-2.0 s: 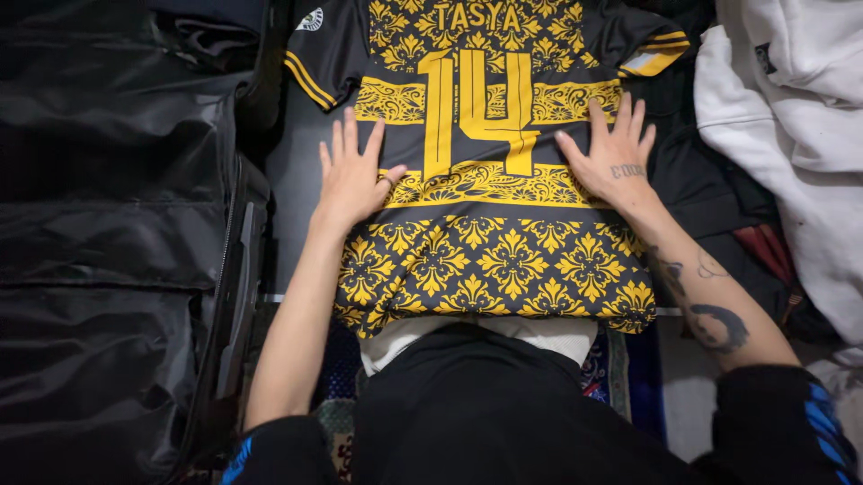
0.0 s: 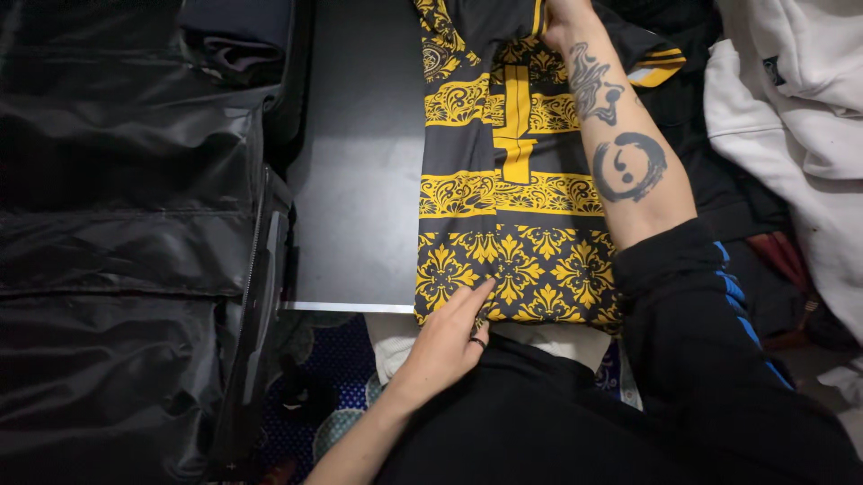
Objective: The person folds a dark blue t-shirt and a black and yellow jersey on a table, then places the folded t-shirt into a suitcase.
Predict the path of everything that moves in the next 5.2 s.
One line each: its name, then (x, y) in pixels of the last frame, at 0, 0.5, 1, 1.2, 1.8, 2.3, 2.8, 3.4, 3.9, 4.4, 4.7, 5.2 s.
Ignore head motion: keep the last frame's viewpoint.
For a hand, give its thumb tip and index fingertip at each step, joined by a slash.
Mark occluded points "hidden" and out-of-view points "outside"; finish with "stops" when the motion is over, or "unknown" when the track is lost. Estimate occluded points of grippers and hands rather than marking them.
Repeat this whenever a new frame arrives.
black and yellow jersey: (512, 148) (501, 146) (509, 151) (505, 151) (507, 151) (513, 150) (516, 151) (519, 152) (525, 134) (507, 136) (530, 133) (530, 133)
left hand: (493, 329)/(493, 277) (446, 75)/(449, 63) (459, 18)/outside (459, 9)/outside (446, 4)/outside outside outside (524, 68)/(508, 22) (644, 72)/(652, 53) outside (637, 6)/outside (644, 34)/(645, 13)

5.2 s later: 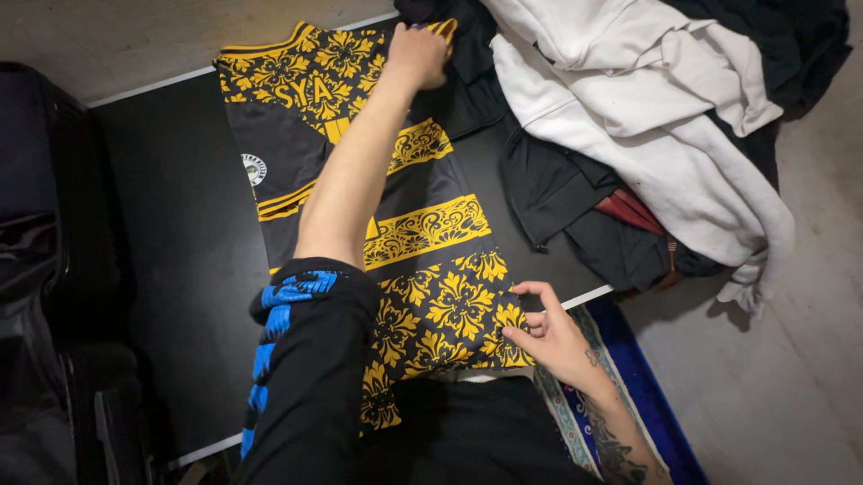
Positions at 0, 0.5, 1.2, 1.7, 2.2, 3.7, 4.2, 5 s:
black and yellow jersey: (375, 202) (378, 197) (376, 199) (358, 216) (341, 233) (348, 229) (345, 235) (329, 241)
left hand: (441, 67)/(433, 48) (464, 47)/(467, 43) (440, 40)/(457, 7) unknown
right hand: (507, 329)/(513, 289) (504, 332)/(515, 287) (498, 326)/(504, 318) (451, 358)/(460, 342) (411, 398)/(415, 378) (336, 76)/(334, 52) (350, 74)/(333, 54) (347, 79)/(334, 57)

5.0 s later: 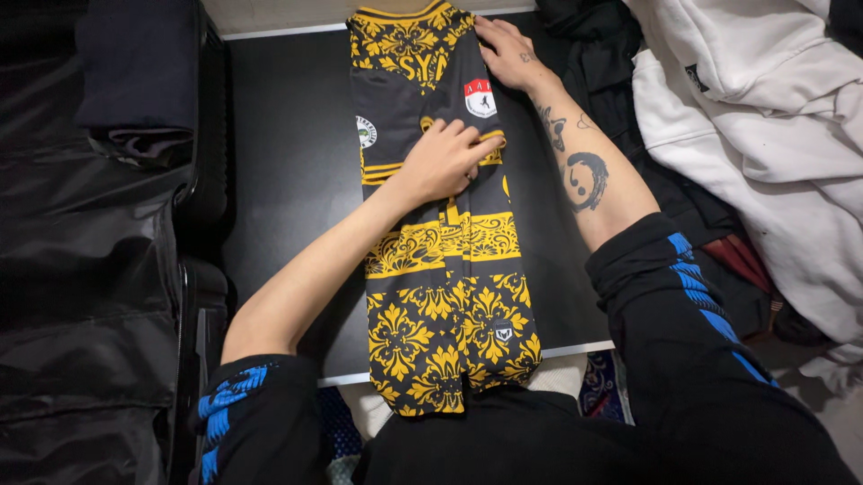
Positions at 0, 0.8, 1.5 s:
left hand: (469, 165)/(499, 138) (480, 175)/(482, 133) (481, 353)/(485, 289)
right hand: (483, 51)/(476, 25) (458, 78)/(470, 30) (488, 311)/(476, 258)

